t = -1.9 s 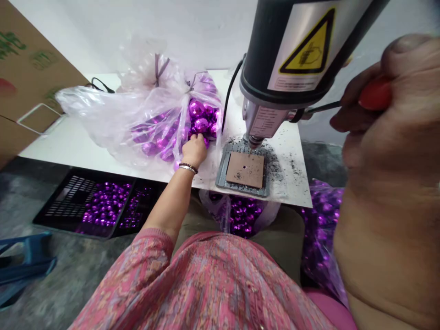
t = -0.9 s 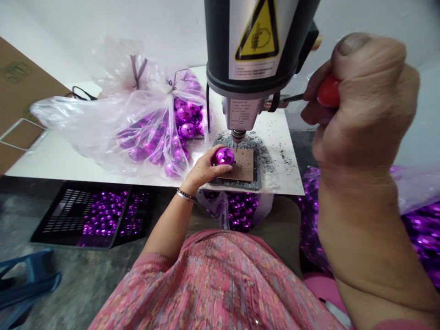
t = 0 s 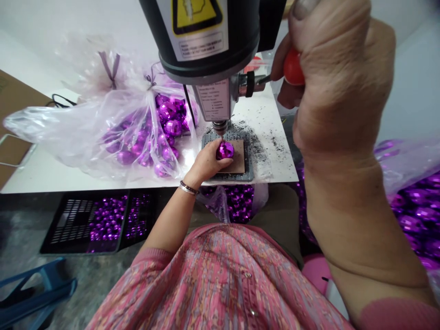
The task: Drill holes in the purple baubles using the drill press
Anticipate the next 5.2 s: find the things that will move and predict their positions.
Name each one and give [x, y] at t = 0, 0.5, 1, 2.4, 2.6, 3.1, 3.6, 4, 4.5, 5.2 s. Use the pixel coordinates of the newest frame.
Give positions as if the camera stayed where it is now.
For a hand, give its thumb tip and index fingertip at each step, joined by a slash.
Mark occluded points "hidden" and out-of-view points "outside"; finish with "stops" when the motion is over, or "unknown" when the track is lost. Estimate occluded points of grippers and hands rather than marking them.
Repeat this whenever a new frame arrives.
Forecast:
drill press feed lever with red knob: [294, 68] [293, 73] [282, 107] [273, 132] [306, 26] [311, 33] [306, 49] [300, 55] [297, 52] [296, 59]
shiny purple bauble: hidden hidden hidden hidden hidden hidden [171, 150] [197, 153] [216, 150] [225, 149]
left hand: [229, 160]/[226, 143] [235, 154]/[226, 142] [235, 156]/[226, 148] [234, 156]/[226, 144] [235, 161]/[225, 149] [197, 158]/[198, 149] [175, 157]/[165, 143] [200, 157]/[197, 142] [221, 156]/[215, 141] [227, 159]/[226, 140]
right hand: outside/[287, 55] [287, 4]/[284, 67] [281, 74]/[280, 105] [280, 101]/[264, 124] outside/[287, 15] outside/[290, 34] outside/[280, 37] outside/[288, 55] unknown

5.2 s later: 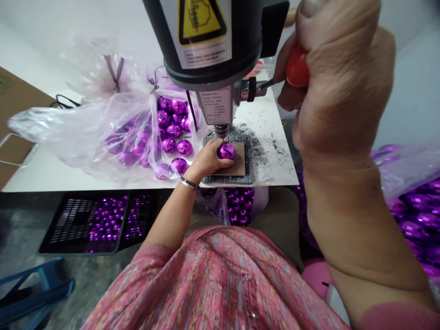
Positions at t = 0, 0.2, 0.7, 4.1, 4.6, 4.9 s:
drill press feed lever with red knob: [298, 68] [291, 87] [280, 123] hidden hidden hidden
shiny purple bauble: [179, 166] [179, 166] [179, 166] [218, 153] [226, 152] [227, 151]
left hand: [228, 161]/[227, 142] [230, 161]/[228, 146] [231, 161]/[229, 145] [220, 154]/[217, 143] [228, 157]/[225, 142] [231, 159]/[228, 145]

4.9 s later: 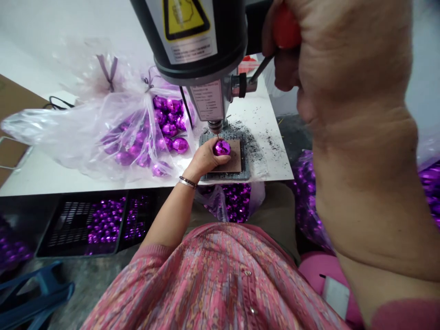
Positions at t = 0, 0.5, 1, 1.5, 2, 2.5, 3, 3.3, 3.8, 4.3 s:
drill press feed lever with red knob: hidden [269, 113] [266, 129] [259, 142] [293, 41] [285, 68] [279, 71] [278, 65] [276, 75] [269, 116]
shiny purple bauble: [222, 148] [223, 149] [223, 149] [224, 149] [229, 174] hidden hidden hidden hidden hidden
shiny purple bauble: [180, 145] [180, 145] [180, 145] [180, 145] [180, 145] [182, 145] [203, 152] [213, 149] [222, 150] [222, 150]
left hand: [227, 157]/[225, 142] [229, 158]/[225, 145] [229, 156]/[225, 145] [230, 157]/[224, 145] [236, 187]/[232, 166] [186, 147]/[180, 141] [207, 151]/[208, 149] [220, 151]/[218, 147] [228, 157]/[223, 145] [228, 157]/[223, 146]

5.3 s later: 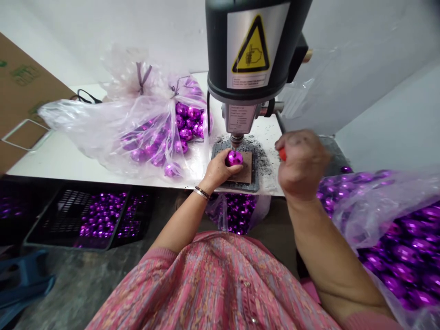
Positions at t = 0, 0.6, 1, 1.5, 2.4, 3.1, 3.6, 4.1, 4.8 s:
drill press feed lever with red knob: [283, 153] [322, 90] [314, 100] [311, 110] [309, 116] [318, 107] [316, 108] [312, 110] [303, 123]
shiny purple bauble: hidden hidden hidden [169, 157] [189, 157] [225, 154] [230, 158] stops
left hand: [240, 166]/[234, 152] [237, 199]/[237, 178] [191, 164]/[188, 147] [174, 157]/[169, 150] [195, 161]/[189, 147] [233, 158]/[228, 149] [234, 167]/[232, 148] unknown
right hand: [290, 127]/[277, 149] [325, 38]/[305, 79] [329, 47]/[301, 91] [331, 63]/[293, 106] [314, 81]/[288, 118] [375, 15]/[298, 115] [344, 37]/[303, 115] [332, 50]/[305, 112] [306, 84]/[297, 124]

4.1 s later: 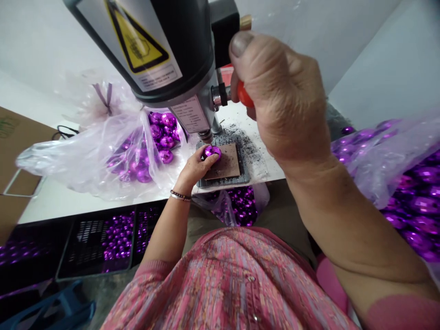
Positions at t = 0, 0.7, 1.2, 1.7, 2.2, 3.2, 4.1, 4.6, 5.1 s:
drill press feed lever with red knob: [245, 94] [246, 110] [247, 129] [248, 144] [245, 146] [259, 70] [247, 80] [247, 79] [248, 126]
shiny purple bauble: [166, 156] [166, 156] [166, 156] [166, 156] [166, 156] [166, 156] [210, 155] [217, 155] [219, 156]
right hand: [228, 20]/[242, 97] [227, 67]/[244, 112] [238, 121]/[241, 138] [238, 134]/[237, 144] [241, 129]/[241, 137] [242, 11]/[241, 65] outside/[247, 78] outside/[250, 77] [238, 116]/[243, 135]

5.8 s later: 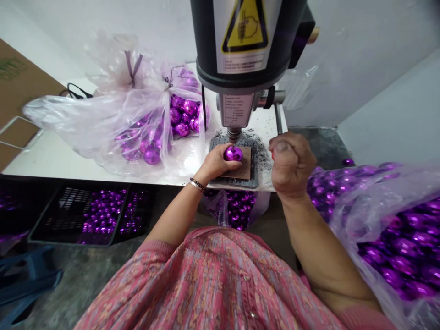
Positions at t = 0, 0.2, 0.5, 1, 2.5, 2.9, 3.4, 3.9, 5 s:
drill press feed lever with red knob: [276, 154] [300, 130] [335, 60] [334, 72] [327, 83] [322, 93] [292, 137] [283, 155] [327, 86]
shiny purple bauble: [233, 154] [233, 155] [226, 176] hidden hidden hidden hidden hidden hidden
shiny purple bauble: hidden hidden hidden [181, 131] [226, 155] [231, 155] [232, 155] [233, 155] hidden
left hand: [239, 165]/[235, 149] [240, 165]/[236, 151] [243, 185]/[239, 168] [185, 137]/[185, 131] [230, 163]/[229, 147] [235, 165]/[234, 146] [234, 165]/[235, 149] [236, 165]/[234, 151] [210, 162]/[212, 152]
right hand: [281, 144]/[267, 152] [306, 95]/[293, 130] outside/[328, 29] outside/[327, 49] unknown

